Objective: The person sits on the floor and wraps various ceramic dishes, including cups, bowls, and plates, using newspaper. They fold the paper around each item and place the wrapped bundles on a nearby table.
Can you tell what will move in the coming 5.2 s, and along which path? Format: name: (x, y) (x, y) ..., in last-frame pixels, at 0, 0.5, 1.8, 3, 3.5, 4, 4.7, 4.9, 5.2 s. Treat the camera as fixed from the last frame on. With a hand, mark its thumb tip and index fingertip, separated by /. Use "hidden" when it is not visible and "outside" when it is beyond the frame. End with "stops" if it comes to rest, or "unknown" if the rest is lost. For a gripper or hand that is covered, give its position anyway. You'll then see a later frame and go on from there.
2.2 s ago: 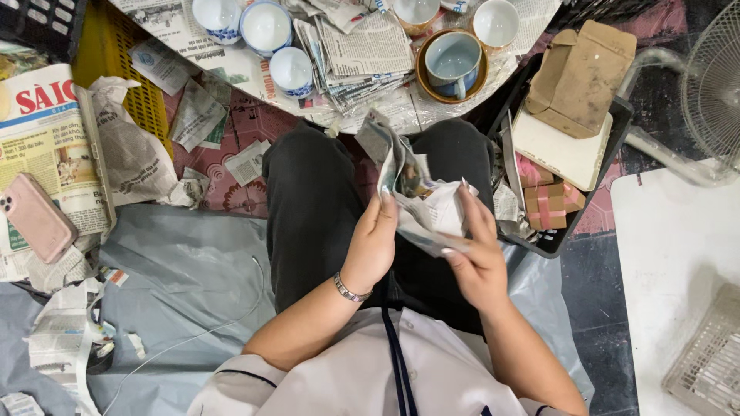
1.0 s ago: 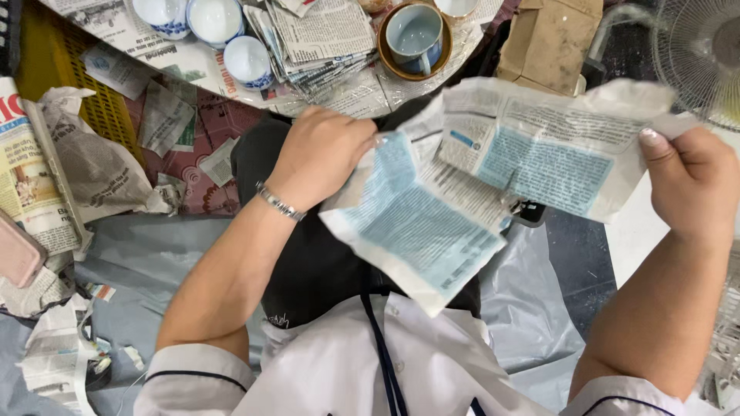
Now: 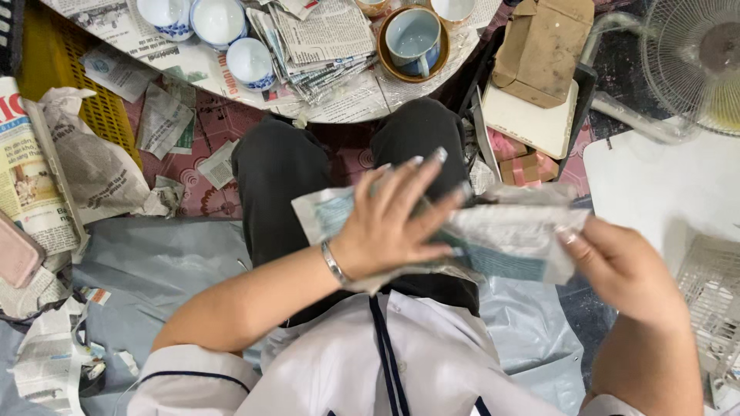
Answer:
newspaper sheet with blue panels: (474, 237) (447, 252) (474, 228) (455, 166) (428, 190) (453, 181) (492, 167) (450, 123) (426, 162)
cream mug with dark pattern: hidden hidden hidden outside outside outside (245, 16) (340, 174) (449, 194)
left hand: (460, 256)/(464, 184) (430, 230)/(448, 198) (433, 215)/(474, 197) (474, 219)/(484, 179) (484, 203)/(495, 175) unknown
right hand: (568, 242)/(556, 230) (512, 301)/(509, 226) (560, 164)/(563, 165) outside outside outside (340, 81)/(319, 72) (391, 210)/(379, 197) (461, 234)/(458, 225)

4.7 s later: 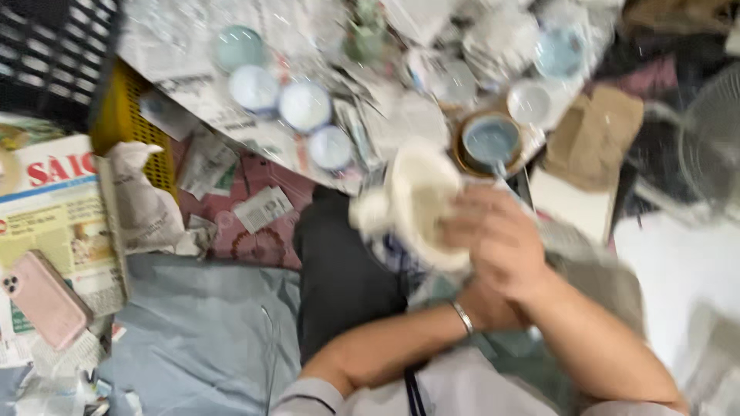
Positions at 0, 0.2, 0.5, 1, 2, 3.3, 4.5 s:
newspaper sheet with blue panels: (567, 295) (526, 241) (502, 283) (511, 323) (519, 321) (509, 314) (529, 316)
cream mug with dark pattern: (416, 210) (463, 346) (545, 347) (549, 375) (545, 356) hidden hidden
left hand: (538, 334)/(548, 300) (519, 308)/(541, 275) (529, 315)/(548, 270) (506, 397)/(533, 334) (512, 371)/(497, 348) (484, 352)/(500, 313) (536, 361)/(537, 346)
right hand: (466, 240)/(449, 232) (489, 361)/(479, 346) (535, 366)/(535, 361) (534, 385)/(531, 377) (575, 311)/(575, 305) (515, 369)/(518, 352) (514, 363)/(518, 343)

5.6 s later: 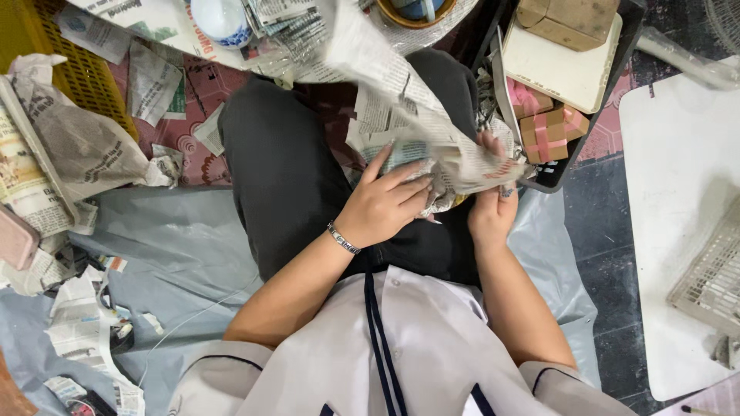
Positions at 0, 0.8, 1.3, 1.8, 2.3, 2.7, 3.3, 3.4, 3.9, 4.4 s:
newspaper sheet with blue panels: (428, 133) (404, 149) (423, 154) (436, 157) (415, 175) (417, 173) (443, 164) (439, 161) (427, 151) (431, 169)
left hand: (426, 210)/(423, 198) (408, 209)/(406, 172) (414, 201)/(384, 146) (414, 179)/(383, 133) (422, 199)/(399, 163) (369, 171)/(380, 126) (435, 182)/(390, 119) (434, 180)/(390, 120) (405, 143)/(394, 94) (428, 157)/(443, 133)
right hand: (488, 177)/(490, 149) (429, 213)/(436, 195) (409, 232)/(418, 217) (450, 205)/(516, 139) (460, 182)/(444, 170) (459, 196)/(440, 177) (431, 264)/(451, 238) (408, 262)/(422, 233) (407, 225)/(431, 193) (418, 224)/(426, 196)

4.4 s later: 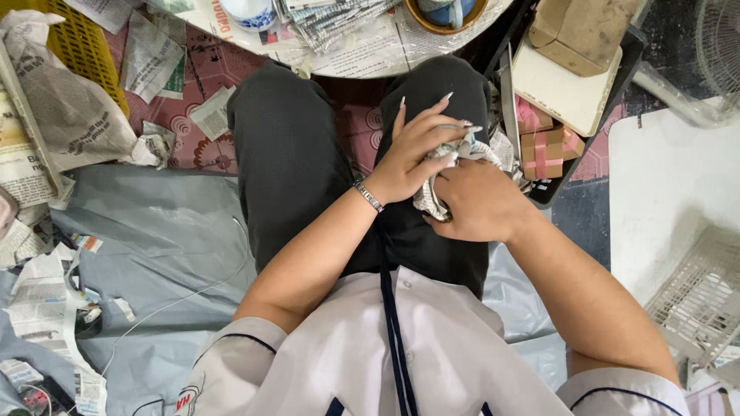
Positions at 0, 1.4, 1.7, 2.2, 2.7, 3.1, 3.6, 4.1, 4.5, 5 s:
newspaper sheet with blue panels: (453, 168) (471, 170) (471, 175) (463, 163) (461, 162) (468, 160) (474, 164) (468, 163) stops
left hand: (451, 156)/(468, 133) (466, 168)/(464, 160) (461, 171)/(480, 131) (454, 176)/(477, 154) (454, 168)/(463, 102) (451, 153)/(472, 127) (459, 141)/(478, 120) (454, 172)/(466, 131) (453, 174)/(461, 166) (448, 151)/(470, 122)
right hand: (435, 221)/(445, 194) (432, 232)/(443, 187) (413, 221)/(422, 180) (425, 222)/(445, 185) (420, 215)/(437, 174) (423, 209)/(430, 171) (457, 223)/(473, 191) (450, 213)/(457, 199) (428, 216)/(438, 207) (415, 208)/(447, 174)

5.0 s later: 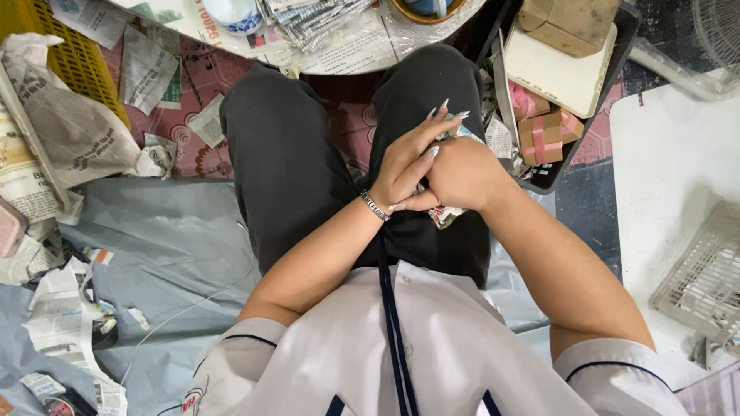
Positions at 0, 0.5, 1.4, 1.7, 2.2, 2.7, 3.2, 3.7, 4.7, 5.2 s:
newspaper sheet with blue panels: (453, 168) (450, 189) (452, 196) (443, 183) (444, 187) (445, 186) (444, 193) (436, 214) (412, 238) (410, 252)
left hand: (431, 154)/(452, 125) (430, 166)/(451, 150) (429, 204)/(436, 181) (441, 203)/(446, 165) (433, 163)/(454, 142) (431, 159)/(451, 129) (433, 155)/(457, 154) (408, 159)/(449, 148) (387, 212)/(405, 205) (397, 231)/(406, 220)
right hand: (406, 211)/(437, 176) (465, 170)/(476, 131) (458, 226)/(480, 190) (424, 240)/(441, 204) (410, 225)/(438, 205) (407, 230)/(438, 206) (441, 236)/(446, 208) (476, 198)/(465, 210) (426, 248)/(437, 204) (415, 264)/(427, 219)

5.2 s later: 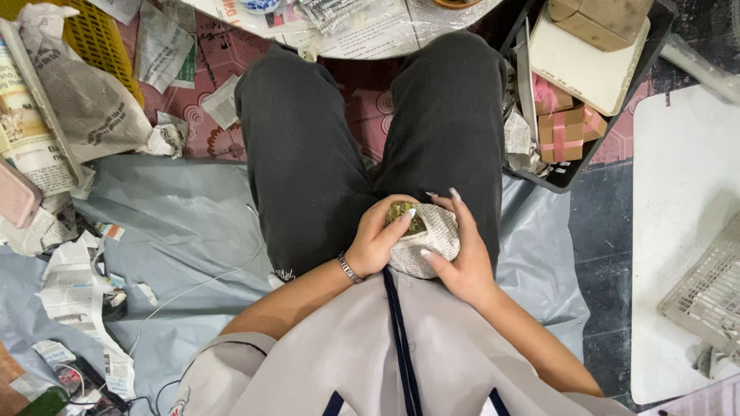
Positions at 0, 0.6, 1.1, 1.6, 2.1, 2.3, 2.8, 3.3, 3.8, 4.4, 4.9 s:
newspaper sheet with blue panels: (421, 237) (417, 238) (398, 185) (357, 56) outside outside outside outside outside stops
left hand: (408, 215)/(417, 205) (407, 218)/(418, 213) (356, 159)/(372, 147) (294, 30)/(322, 7) outside outside outside outside outside outside outside
right hand: (426, 249)/(440, 204) (423, 250)/(437, 206) (421, 219)/(438, 150) (398, 94)/(415, 34) outside outside outside outside outside outside outside

